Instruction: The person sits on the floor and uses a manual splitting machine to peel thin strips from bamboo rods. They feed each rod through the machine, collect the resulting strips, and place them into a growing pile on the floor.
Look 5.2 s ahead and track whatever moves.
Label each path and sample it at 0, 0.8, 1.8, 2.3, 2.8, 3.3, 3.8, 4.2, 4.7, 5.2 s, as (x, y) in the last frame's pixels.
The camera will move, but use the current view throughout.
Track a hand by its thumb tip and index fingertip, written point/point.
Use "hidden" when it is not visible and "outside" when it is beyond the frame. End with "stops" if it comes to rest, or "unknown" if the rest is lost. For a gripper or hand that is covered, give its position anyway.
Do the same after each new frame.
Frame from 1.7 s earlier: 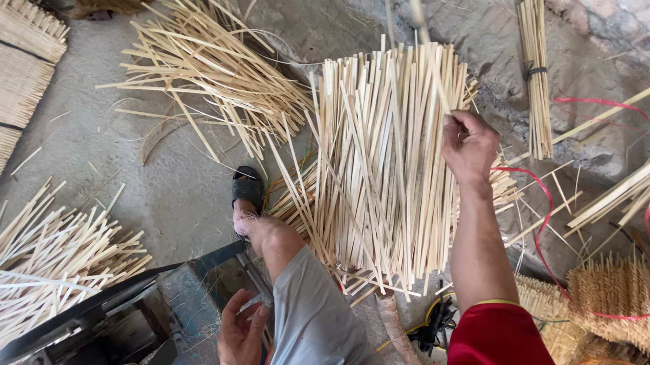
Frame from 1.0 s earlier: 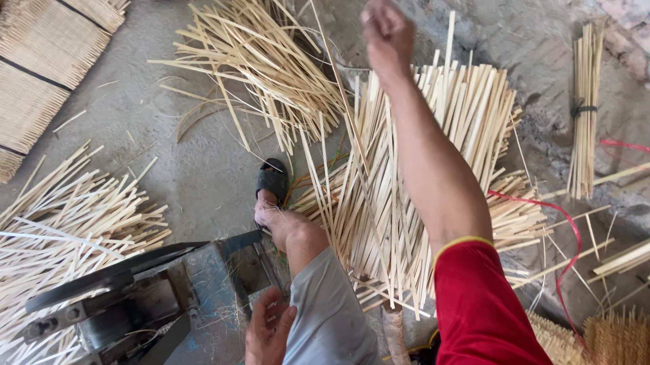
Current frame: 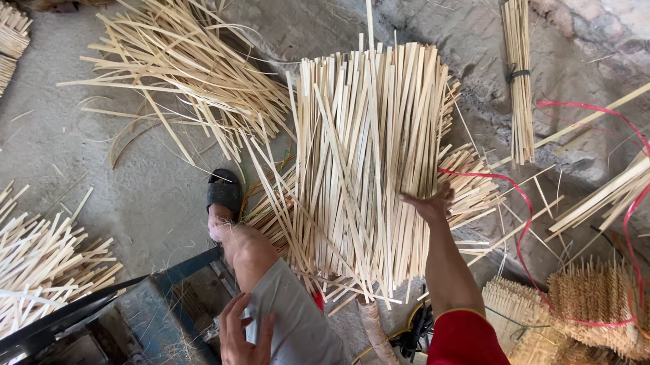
bundle of flat bamboo strips: (416, 162) (422, 172) (476, 168) (412, 188) outside (263, 338) (274, 330) (278, 321) stops
single bamboo strip: hidden hidden hidden hidden hidden hidden hidden (296, 219) (275, 212) (192, 280)
left hand: (270, 314)/(247, 295) (319, 274)/(300, 249) (365, 256)/(342, 223) (415, 230)/(401, 201) (302, 356)/(299, 304) (274, 320)/(287, 298) (261, 359)/(282, 342) outside outside outside
right hand: (393, 187)/(456, 175) (388, 195)/(433, 181) (459, 205)/(459, 185) (412, 255)/(422, 216) (340, 338)/(308, 283) (295, 320)/(272, 282) (255, 304)/(248, 299) (293, 226)/(293, 219) (282, 223)/(283, 212) (241, 284)/(223, 261)

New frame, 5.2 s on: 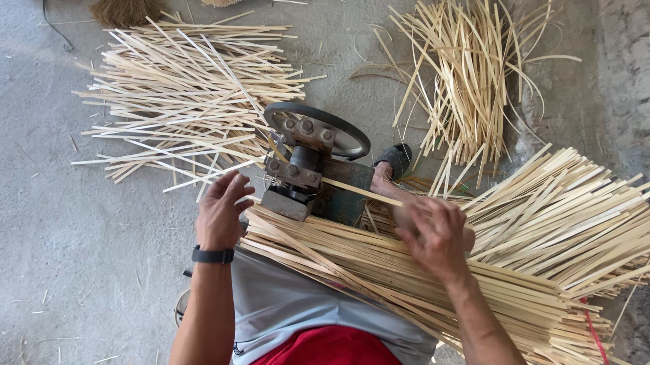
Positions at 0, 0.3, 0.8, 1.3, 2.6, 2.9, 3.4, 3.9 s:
bunch of thin peeled bamboo strips: hidden hidden hidden hidden (194, 109) (212, 110) (182, 114) (158, 118)
single bamboo strip: (371, 195) (276, 152) hidden hidden hidden hidden hidden hidden
single bamboo strip: hidden hidden (478, 230) (368, 191) hidden hidden hidden hidden
single bamboo strip: hidden hidden hidden hidden (411, 208) (351, 187) hidden hidden
left hand: (240, 178)/(238, 171) (244, 144)/(242, 141) (232, 161)/(234, 158) (247, 142)/(252, 139) (229, 141)/(234, 146) (237, 136)/(245, 139) (210, 136)/(220, 131) (185, 144)/(201, 139)
right hand: (397, 231)/(406, 206) (386, 250)/(388, 242) (476, 228)/(476, 227) (419, 213)/(428, 203) (404, 213)/(406, 203) (400, 216)/(405, 200) (399, 251)/(401, 243) (444, 242)/(442, 243)

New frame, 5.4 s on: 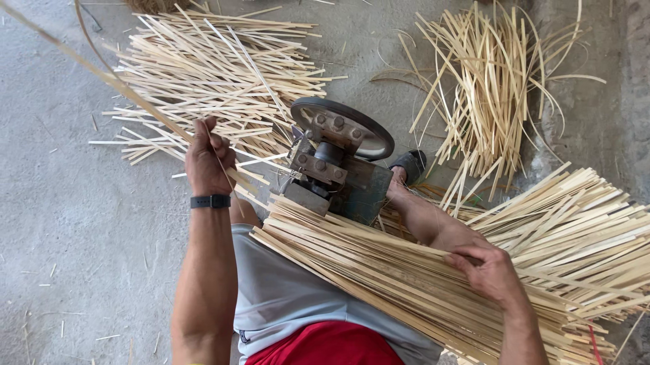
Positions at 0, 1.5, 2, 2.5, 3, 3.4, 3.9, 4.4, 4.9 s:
bunch of thin peeled bamboo strips: (152, 112) (207, 98) (176, 105) (201, 107) (239, 113) (225, 109) (190, 106) (237, 106) (176, 107)
single bamboo strip: hidden hidden (449, 254) (484, 239) (390, 198) hidden hidden hidden hidden
single bamboo strip: hidden hidden hidden hidden hidden (454, 245) (432, 215) (354, 180) hidden
left hand: (192, 121)/(212, 122) (235, 116)/(245, 117) (202, 127)/(216, 119) (228, 132)/(237, 138) (261, 134)/(270, 141) (247, 124)/(256, 132) (231, 129)/(235, 137) (258, 127)/(269, 132) (198, 120)/(218, 125)
right hand: (449, 261)/(451, 258) (404, 259)/(408, 247) (431, 258)/(432, 252) (473, 243)/(477, 238) (424, 217)/(425, 211) (419, 239)/(419, 235) (404, 210)/(404, 200) (399, 248)/(404, 240) (406, 256)/(409, 249)

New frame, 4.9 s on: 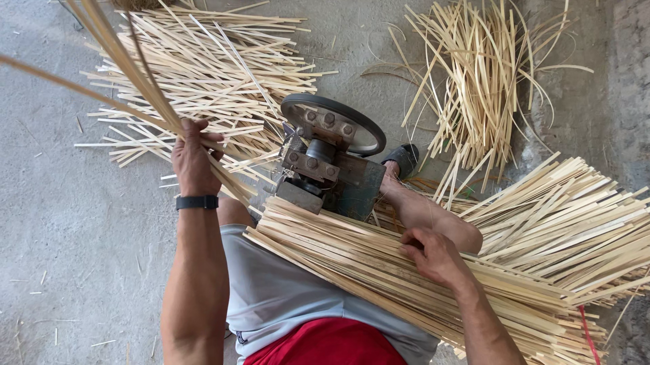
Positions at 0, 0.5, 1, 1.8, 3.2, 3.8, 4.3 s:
bunch of thin peeled bamboo strips: (162, 106) (178, 109) (213, 104) (200, 102) (122, 181) (208, 93) (167, 122)
single bamboo strip: hidden (481, 230) (438, 220) hidden hidden hidden hidden
left hand: (186, 120)/(207, 124) (207, 130)/(220, 137) (254, 132)/(253, 134) (227, 122)/(238, 128) (141, 161)/(135, 165) (231, 91)/(236, 92) (168, 126)/(192, 151)
right hand: (401, 250)/(404, 243) (474, 226)/(475, 225) (437, 223)/(437, 221) (404, 251)/(402, 247) (417, 209)/(420, 201) (406, 218)/(407, 214) (330, 169)/(338, 121)

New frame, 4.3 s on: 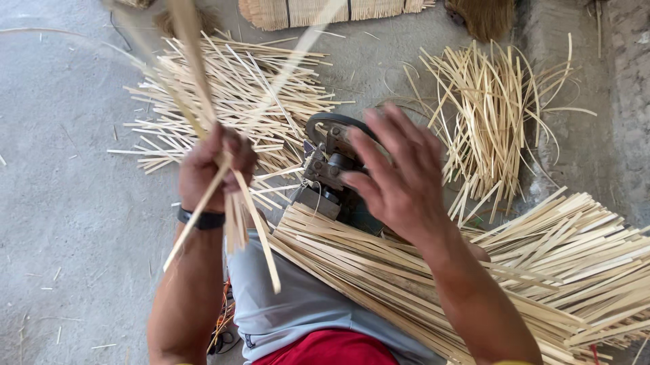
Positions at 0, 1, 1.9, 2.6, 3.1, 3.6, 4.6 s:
bunch of thin peeled bamboo strips: (211, 127) (221, 158) (112, 201) (166, 186) (192, 173) (199, 159) (230, 111)
single bamboo strip: hidden hidden (478, 268) (485, 258) (385, 202) hidden hidden
left hand: (211, 130)/(228, 154) (250, 167)/(240, 178) (166, 194)/(148, 203) (171, 191)/(185, 187) (202, 189)/(215, 182) (215, 180)/(231, 176) (249, 118)/(255, 124)
right hand: (351, 177)/(360, 135) (409, 224)/(413, 218) (455, 269)/(458, 264) (427, 238)/(433, 229) (418, 263)/(423, 255) (432, 232)/(434, 229) (401, 264)/(405, 260)

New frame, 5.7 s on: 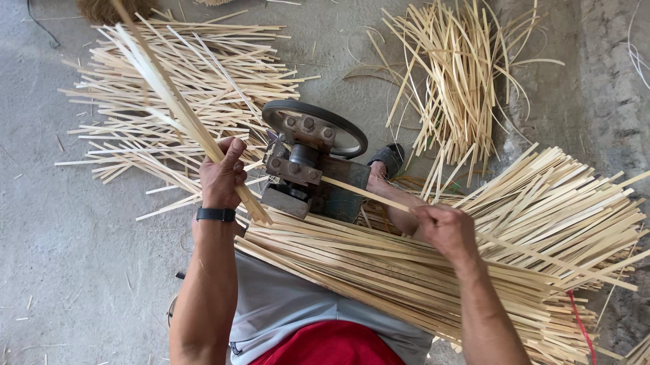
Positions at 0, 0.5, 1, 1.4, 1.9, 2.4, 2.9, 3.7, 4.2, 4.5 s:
bunch of thin peeled bamboo strips: (191, 124) (193, 121) (178, 123) (163, 130) (143, 134) (187, 133) (183, 125) (126, 135) (186, 130) (179, 132)
single bamboo strip: (462, 229) (365, 193) hidden hidden hidden hidden hidden hidden hidden hidden
single bamboo strip: hidden hidden hidden hidden (453, 244) (420, 208) hidden hidden hidden hidden
single bamboo strip: hidden hidden hidden hidden hidden hidden hidden (479, 225) (438, 214) (437, 214)
left hand: (238, 142)/(235, 141) (224, 135)/(236, 137) (210, 133)/(221, 135) (191, 137)/(204, 138) (170, 142)/(188, 140) (227, 139)/(230, 144) (216, 134)/(226, 137) (160, 136)/(179, 139) (229, 139)/(232, 142) (225, 142)/(227, 146)
right hand: (415, 210)/(416, 211) (403, 222)/(415, 206) (392, 251)/(399, 246) (402, 248)/(402, 246) (436, 249)/(437, 245) (411, 212)/(415, 204) (386, 243)/(389, 238) (466, 227)/(472, 224) (429, 218)/(434, 210) (432, 220)/(437, 212)

